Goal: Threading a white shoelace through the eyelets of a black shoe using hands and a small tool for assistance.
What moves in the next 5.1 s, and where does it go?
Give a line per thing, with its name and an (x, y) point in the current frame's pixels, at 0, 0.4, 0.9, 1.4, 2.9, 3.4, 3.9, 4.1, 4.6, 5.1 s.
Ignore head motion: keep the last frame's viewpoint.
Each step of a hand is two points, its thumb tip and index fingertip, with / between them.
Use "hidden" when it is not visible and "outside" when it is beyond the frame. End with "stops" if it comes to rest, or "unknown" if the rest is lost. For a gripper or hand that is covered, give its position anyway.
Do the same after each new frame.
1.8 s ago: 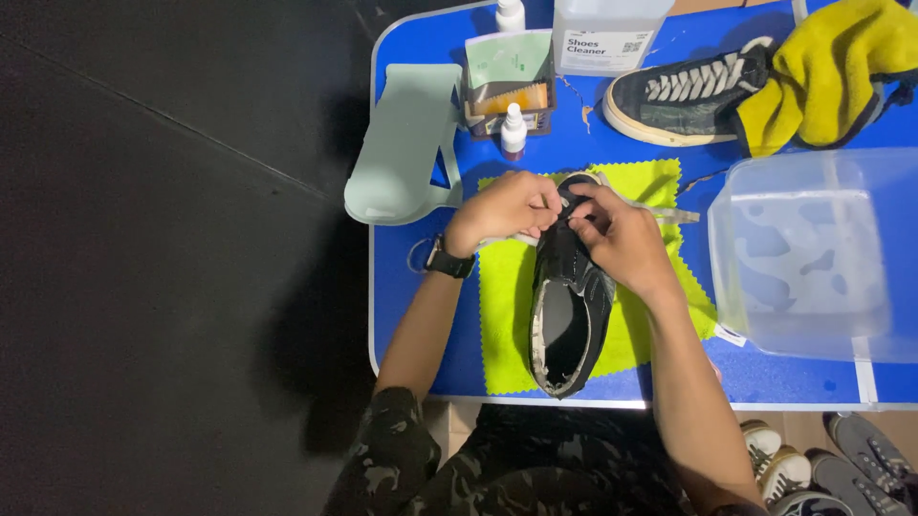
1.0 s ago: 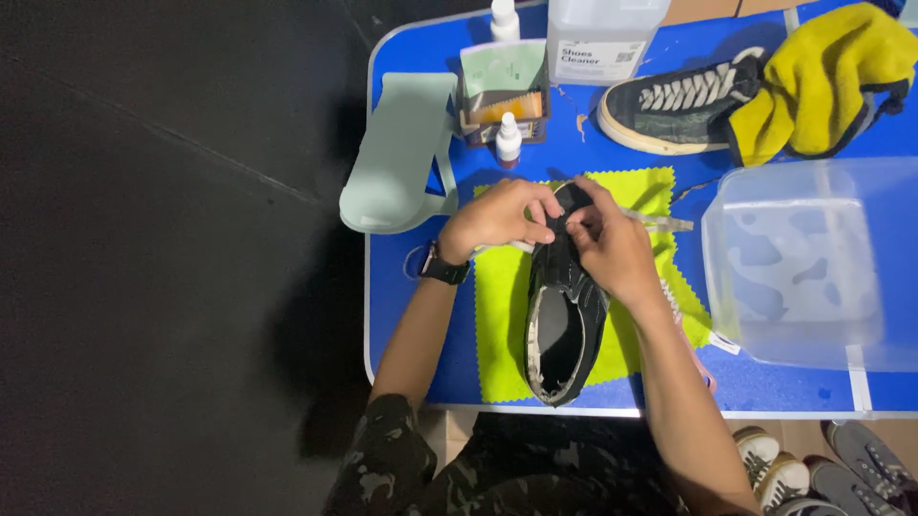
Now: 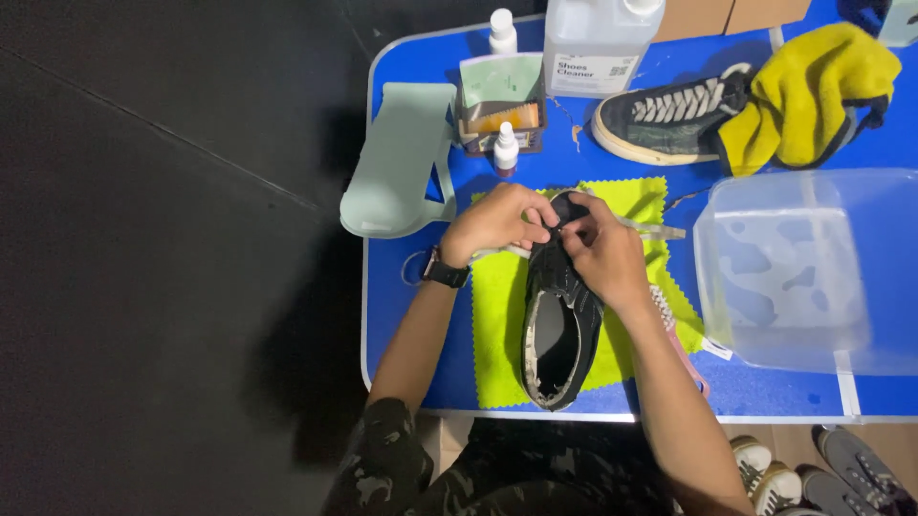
left hand: (546, 236)/(555, 225) (547, 234)/(554, 226) (548, 234)/(555, 227) (547, 228)/(540, 222) (544, 221)/(531, 231) (554, 223)/(535, 226) (539, 213)/(536, 221) (567, 206)/(538, 216) (562, 229)/(534, 224) (565, 227)/(537, 227)
right hand: (563, 234)/(567, 197) (565, 238)/(561, 203) (561, 235)/(566, 196) (565, 239)/(570, 208) (606, 199)/(597, 194) (607, 199)/(596, 194) (574, 207)/(571, 203) (584, 202)/(582, 199) (590, 198)/(578, 214) (582, 201)/(577, 220)

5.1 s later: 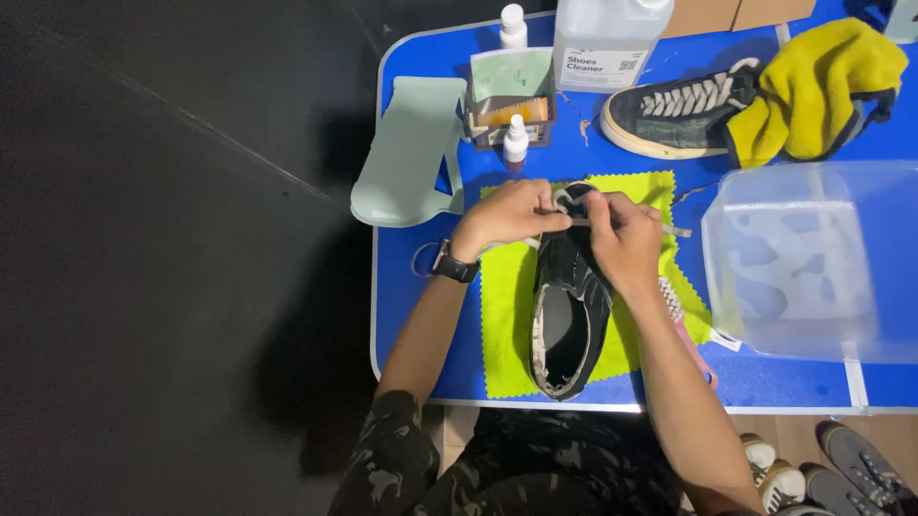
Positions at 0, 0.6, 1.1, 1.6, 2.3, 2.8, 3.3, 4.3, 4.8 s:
white shoelace: (575, 221) (576, 221) (574, 224) (569, 220) (573, 221) (576, 222) (570, 221) (555, 217) (558, 213)
left hand: (572, 218)/(544, 219) (569, 205)/(544, 198) (561, 226)/(554, 217) (550, 210)/(536, 218) (563, 215)/(533, 222) (569, 215)/(539, 215) (559, 216)/(545, 216) (547, 207)/(526, 208) (548, 192)/(527, 204)
right hand: (589, 194)/(583, 213) (601, 189)/(588, 209) (597, 189)/(583, 207) (593, 192)/(585, 211) (589, 195)/(582, 210) (588, 197)/(581, 211) (589, 195)/(580, 211) (571, 220)/(576, 213) (571, 227)/(575, 224)

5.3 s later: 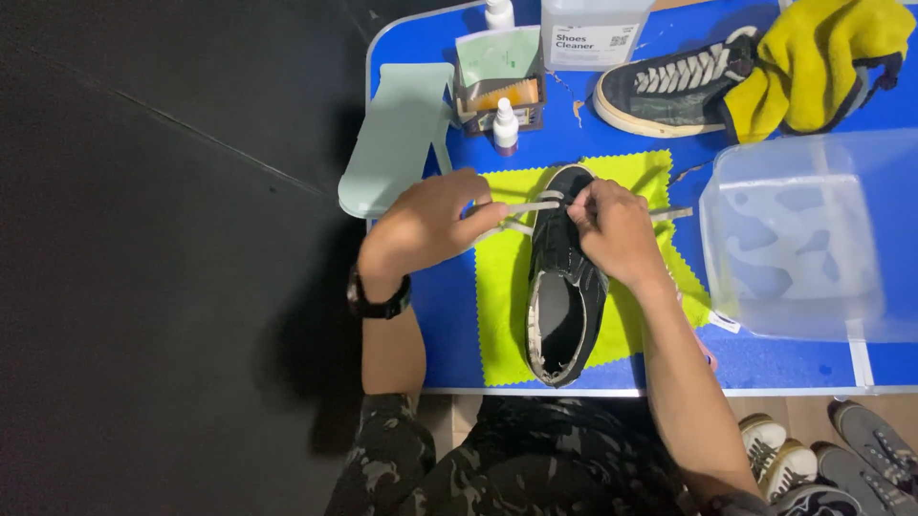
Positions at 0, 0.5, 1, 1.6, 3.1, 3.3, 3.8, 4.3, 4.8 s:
white shoelace: (538, 206) (511, 214) (504, 214) (510, 216) (552, 208) (549, 205) stops
left hand: (504, 202)/(470, 222) (392, 208)/(371, 259) (378, 211)/(375, 250) (383, 204)/(384, 222) (551, 214)/(535, 212) (537, 207)/(525, 214) (547, 217)/(540, 196) (521, 202)/(520, 208) (533, 203)/(528, 210)
right hand: (565, 210)/(576, 215) (569, 203)/(574, 208) (567, 207)/(569, 205) (568, 215)/(568, 208) (565, 217)/(569, 211) (569, 218)/(572, 214) (567, 216)/(582, 223) (565, 220)/(585, 231) (562, 209)/(582, 233)

